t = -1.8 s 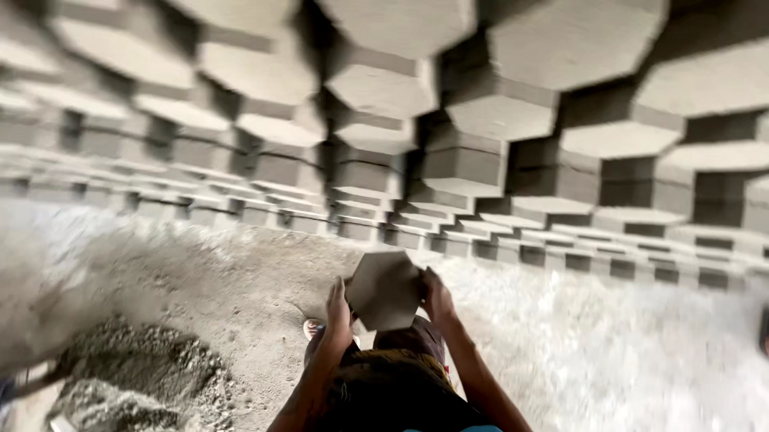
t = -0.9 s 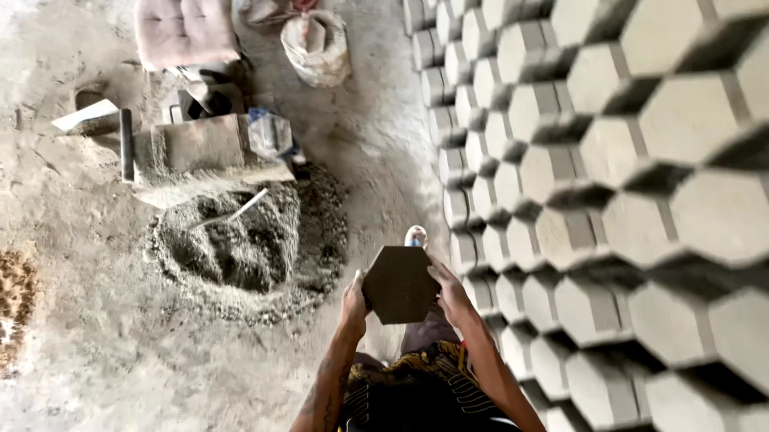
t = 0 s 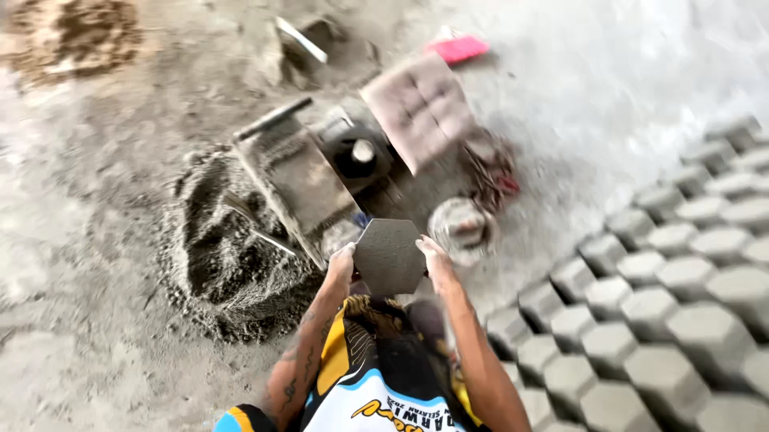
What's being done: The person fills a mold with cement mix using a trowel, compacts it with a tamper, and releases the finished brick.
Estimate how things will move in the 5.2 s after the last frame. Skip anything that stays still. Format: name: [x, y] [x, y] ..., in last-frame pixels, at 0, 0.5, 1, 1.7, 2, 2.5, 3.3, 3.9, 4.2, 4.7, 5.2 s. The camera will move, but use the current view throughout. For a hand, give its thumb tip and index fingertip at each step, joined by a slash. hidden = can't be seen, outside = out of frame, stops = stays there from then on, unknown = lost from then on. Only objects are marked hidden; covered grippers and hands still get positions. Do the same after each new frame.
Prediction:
flat hexagonal base plate: [389, 256] [318, 175] [303, 188] [298, 190] [298, 190] [298, 190] [298, 190] [298, 190] [296, 191] [269, 178] [288, 189]
left hand: [355, 242]/[358, 243] [297, 207]/[299, 208] [305, 200]/[308, 216] [395, 147]/[396, 149] [393, 145]/[396, 146] [347, 165]/[357, 160] [340, 177]/[336, 179] [324, 188]/[320, 193] [304, 193]/[300, 204] [281, 177]/[275, 189] [296, 191]/[294, 202]
right hand: [417, 238]/[421, 233] [297, 142]/[296, 133] [296, 179]/[279, 176] [385, 130]/[381, 139] [387, 126]/[384, 136] [346, 152]/[352, 144] [331, 148]/[322, 150] [319, 158]/[306, 158] [318, 173]/[285, 183] [291, 161]/[261, 171] [309, 176]/[278, 184]

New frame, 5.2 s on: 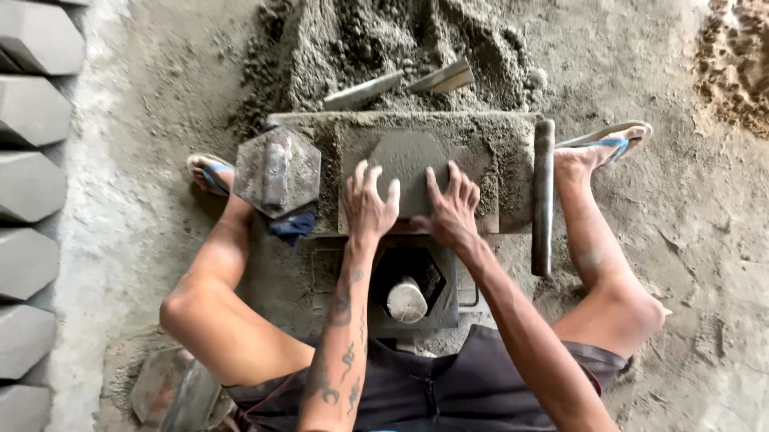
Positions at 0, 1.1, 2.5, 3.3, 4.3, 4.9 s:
flat hexagonal base plate: [408, 172] [407, 188] hidden hidden hidden hidden
square metal mold with hexagonal hole: [406, 284] [413, 303] [408, 179] [407, 174] [412, 188] [412, 188]
flat wooden scraper paddle: [363, 91] [363, 91] [363, 91] [363, 91] [377, 73] [386, 68]
flat wooden scraper paddle: [441, 79] [441, 79] [441, 79] [441, 79] [431, 72] [457, 93]
left hand: [396, 179]/[382, 166] [310, 259]/[319, 278] [313, 143]/[312, 152] [310, 145]/[317, 160] [361, 66]/[358, 69] [381, 80]/[382, 87]
right hand: [412, 221]/[428, 166] [517, 268]/[505, 287] [507, 151]/[494, 165] [501, 149]/[493, 156] [448, 61]/[453, 70] [457, 95]/[449, 98]

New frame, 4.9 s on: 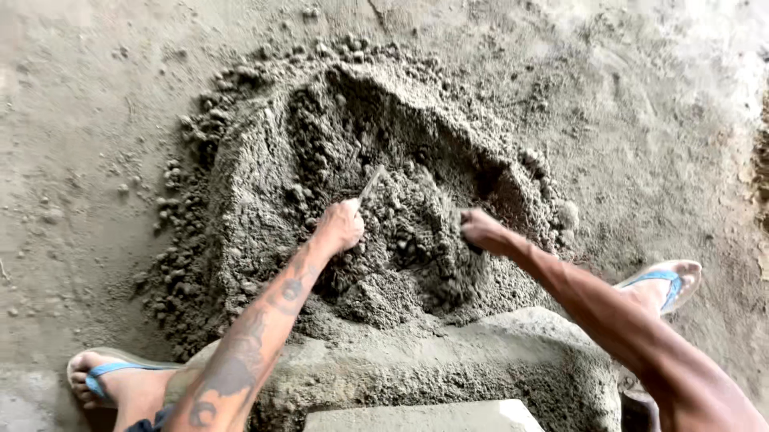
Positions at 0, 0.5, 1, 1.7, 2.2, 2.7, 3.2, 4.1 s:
flat wooden scraper paddle: [367, 194] [363, 215] [355, 261] outside outside outside outside [330, 243]
flat wooden scraper paddle: [466, 234] [468, 222] [471, 200] [469, 402] outside [578, 323] [429, 284] [451, 272]
left hand: [361, 222]/[361, 224] [362, 248]/[364, 248] [360, 372]/[353, 330] outside outside outside outside [314, 281]/[315, 264]
right hand: [465, 236]/[455, 235] [471, 246]/[462, 228] [515, 320]/[526, 264] outside outside [640, 364]/[610, 334] [444, 272]/[425, 268] [442, 264]/[417, 258]

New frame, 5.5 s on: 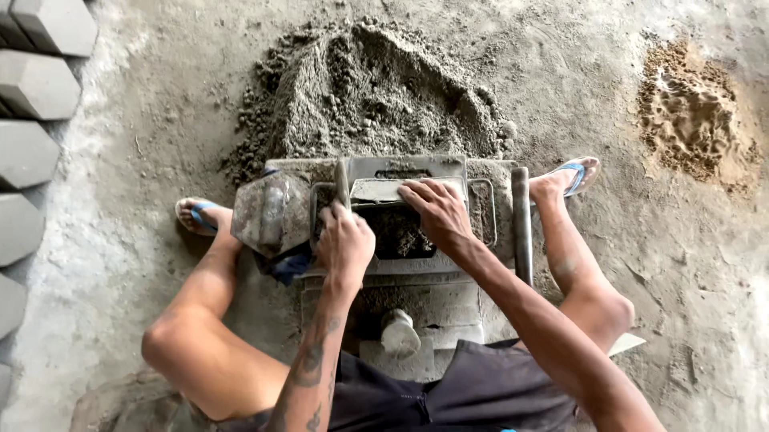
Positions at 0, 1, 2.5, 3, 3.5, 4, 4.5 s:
flat wooden scraper paddle: [342, 198] [347, 187] [381, 194] [369, 207] [455, 135] [347, 212] [358, 181]
flat wooden scraper paddle: [402, 191] [432, 206] [454, 201] [518, 228] [494, 205] [507, 157] [490, 146]
left hand: [352, 215]/[339, 205] [362, 209]/[355, 193] [390, 222]/[379, 202] [375, 213]/[362, 194] [456, 151]/[449, 131] [347, 202]/[329, 184] [359, 208]/[352, 190]
right hand: [423, 199]/[402, 187] [452, 210]/[448, 207] [467, 241]/[466, 224] [521, 250]/[526, 236] [493, 221]/[496, 210] [512, 164]/[512, 157] [484, 175]/[485, 169]

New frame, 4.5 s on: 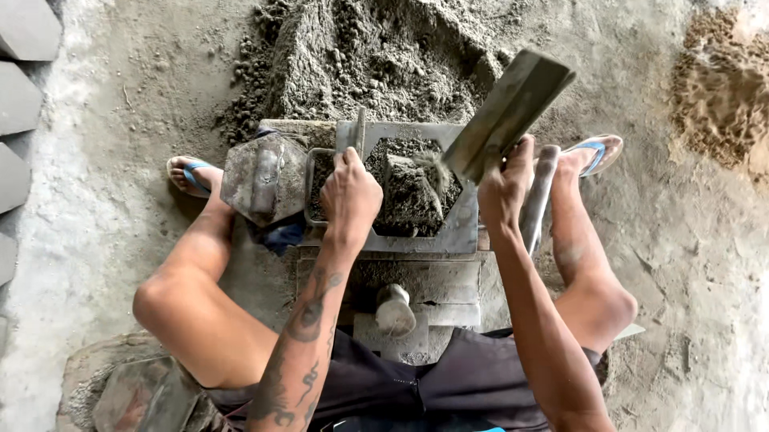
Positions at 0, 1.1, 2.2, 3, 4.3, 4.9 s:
flat wooden scraper paddle: [359, 146] [345, 158] [352, 188] [356, 159] [385, 139] [372, 99]
flat wooden scraper paddle: [508, 116] [554, 179] [483, 207] [561, 115] [482, 163] [446, 150]
left hand: [358, 176]/[352, 156] [347, 186]/[342, 160] [355, 190]/[337, 167] [361, 190]/[347, 164] [372, 169]/[378, 146] [355, 108]/[364, 103]
right hand: [498, 149]/[501, 142] [542, 218]/[539, 198] [490, 203]/[489, 205] [520, 152]/[534, 137] [493, 217]/[487, 209] [469, 158]/[471, 172]

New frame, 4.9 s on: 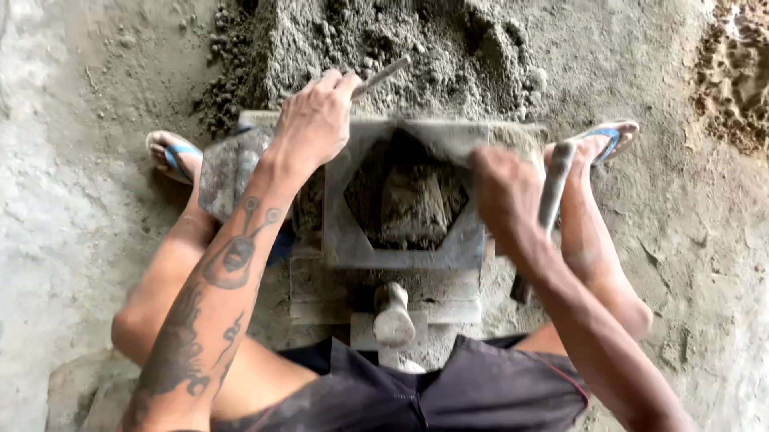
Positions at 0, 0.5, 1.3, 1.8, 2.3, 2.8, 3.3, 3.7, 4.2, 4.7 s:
flat wooden scraper paddle: [364, 84] [340, 60] [320, 94] stops
flat wooden scraper paddle: [451, 146] [437, 54] [422, 72] stops
hexagonal tamper lid with reddish handle: [133, 411] [133, 411] [133, 411] [133, 411] [133, 402] [243, 297] [415, 196] [404, 199] [406, 196] [408, 185]
left hand: [344, 96]/[355, 89] [330, 79]/[335, 68] [94, 194]/[85, 164] outside [125, 423]/[116, 404] [259, 321]/[239, 292] [423, 212]/[426, 181] [410, 200]/[419, 195] [420, 210]/[424, 187] [421, 209]/[424, 180]
right hand: [477, 155]/[479, 171] [459, 62]/[456, 64] [278, 105]/[270, 100] outside/[70, 429] [126, 397]/[118, 384] [248, 287]/[259, 283] [452, 166]/[453, 184] [445, 187]/[441, 204] [448, 174]/[448, 192] [520, 229]/[546, 227]

